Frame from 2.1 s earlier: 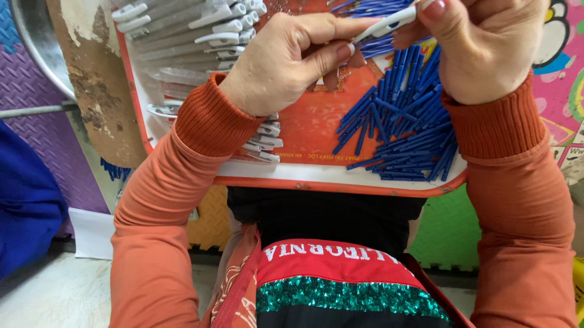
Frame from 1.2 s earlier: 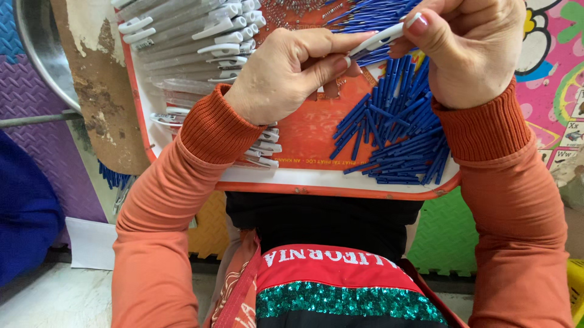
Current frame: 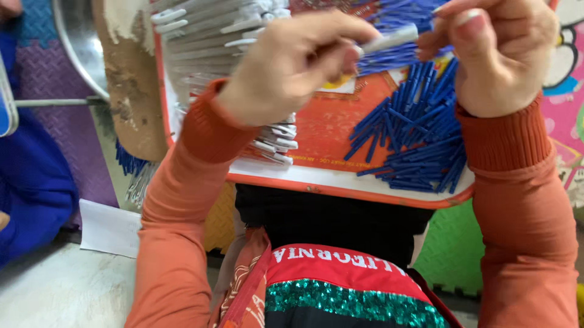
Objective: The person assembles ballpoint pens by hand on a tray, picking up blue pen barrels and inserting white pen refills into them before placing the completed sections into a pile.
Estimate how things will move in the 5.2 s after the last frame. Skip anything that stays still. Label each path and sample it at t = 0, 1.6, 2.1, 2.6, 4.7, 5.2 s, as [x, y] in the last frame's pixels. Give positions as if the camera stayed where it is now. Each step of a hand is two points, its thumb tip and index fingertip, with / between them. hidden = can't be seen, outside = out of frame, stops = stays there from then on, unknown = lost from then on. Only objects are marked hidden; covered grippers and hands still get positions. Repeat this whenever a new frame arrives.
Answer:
clear pen barrel with white clip: hidden hidden [337, 36] [350, 31] [376, 26] [355, 21]
left hand: [346, 48]/[369, 39] outside [321, 34]/[316, 34] [356, 36]/[350, 31] [370, 40]/[391, 16] [359, 30]/[346, 45]
right hand: [461, 13]/[439, 18] [434, 11]/[426, 20] [416, 24]/[414, 34] [378, 63]/[372, 59] [432, 25]/[439, 18] [423, 29]/[429, 48]

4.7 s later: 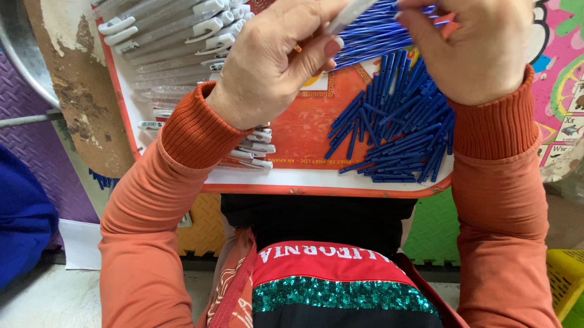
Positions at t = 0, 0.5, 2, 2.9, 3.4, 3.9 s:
clear pen barrel with white clip: [341, 20] [320, 14] [339, 25] [335, 18] [341, 25] [344, 30]
left hand: [337, 35]/[357, 8] [324, 24]/[313, 41] [327, 37]/[352, 5] [328, 32]/outside [332, 39]/[356, 9] [336, 45]/[359, 15]
right hand: [402, 11]/[409, 3] [393, 16]/[400, 35] outside/[387, 4] outside [407, 8]/[396, 7] outside

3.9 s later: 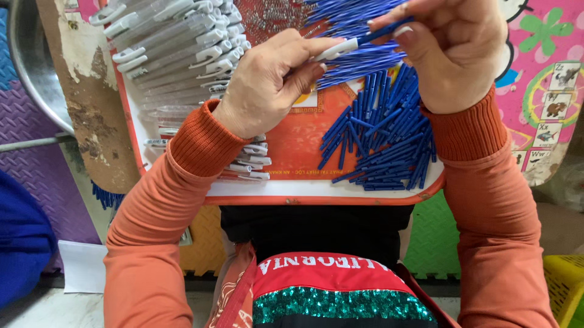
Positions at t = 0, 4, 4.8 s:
left hand: [322, 66]/[340, 41] outside [208, 67]/[194, 51]
right hand: [398, 21]/[413, 13] [395, 24]/[387, 32] [371, 26]/[376, 39]

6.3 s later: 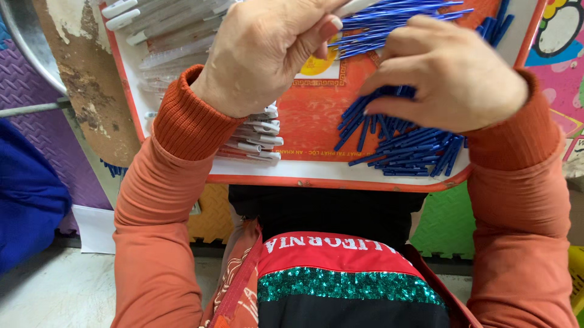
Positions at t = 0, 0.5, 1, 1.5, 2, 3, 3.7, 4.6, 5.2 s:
clear pen barrel with white clip: [347, 9] [339, 3] outside outside [327, 24] [332, 30] [342, 48] [350, 20] [350, 23]
blue plastic pen tube: hidden [360, 103] [374, 27] [392, 13] hidden hidden hidden hidden hidden
blue plastic pen tube: hidden [352, 109] [360, 55] [341, 84] stops
left hand: [331, 21]/outside outside/[300, 34] [317, 5]/outside [312, 1]/[287, 32] [303, 22]/[306, 15] [332, 30]/[333, 30] [344, 51]/[350, 49] [350, 34]/[362, 10] [349, 33]/[363, 16]
right hand: [361, 109]/[365, 93] [365, 100]/[368, 94] [389, 39]/[382, 27] [403, 25]/[401, 9] outside/[509, 0] [376, 30]/[384, 19] [373, 44]/[370, 42] outside [419, 2]/outside

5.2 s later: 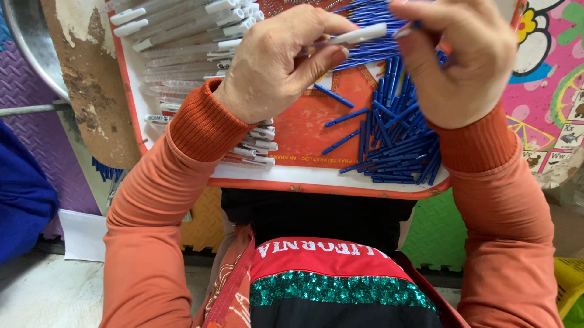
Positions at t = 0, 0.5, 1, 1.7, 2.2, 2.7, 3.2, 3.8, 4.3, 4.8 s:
clear pen barrel with white clip: [344, 38] [329, 15] [325, 11] [338, 41] [345, 40] [349, 50] [351, 45] [352, 40] [349, 37] [369, 26]
blue plastic pen tube: hidden hidden hidden hidden hidden [437, 25] [419, 30] [423, 23] [402, 25] hidden
left hand: [343, 47]/[355, 33] [329, 28]/[339, 10] [324, 18]/[336, 3] [335, 47]/[347, 29] [340, 49]/[358, 27] [349, 57]/[364, 37] [350, 55]/[364, 34] [349, 52]/[363, 31] [344, 48]/[359, 24] [343, 46]/[361, 17]
right hand: [406, 23]/[402, 8] [385, 28]/[394, 27] unknown

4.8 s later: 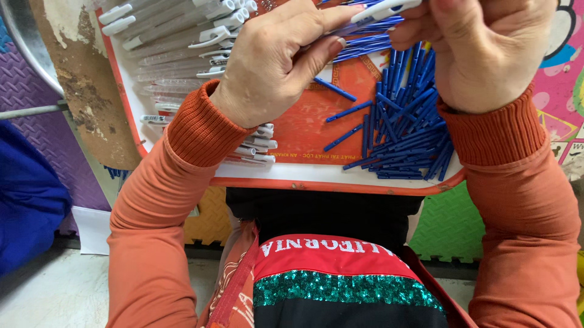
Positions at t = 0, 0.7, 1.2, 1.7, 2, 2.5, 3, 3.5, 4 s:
thin blue ink refill: hidden hidden hidden hidden hidden hidden [342, 43] [354, 52] [347, 44]
small metal spring: hidden hidden hidden hidden hidden hidden hidden [350, 56] [359, 47]
left hand: [339, 40]/[357, 8] [343, 44]/[361, 13] [169, 15]/[159, 36] [36, 47]/[47, 48] outside [273, 20]/[271, 29] [313, 35]/[309, 35] [353, 61]/[344, 35] [266, 78]/[251, 74]
right hand: outside/[428, 7] outside/[434, 9] outside/[423, 11] [417, 6]/[409, 10] [399, 12]/[393, 17] [349, 73]/[354, 75] [354, 52]/[358, 40] [365, 46]/[369, 49] [380, 42]/[387, 45]

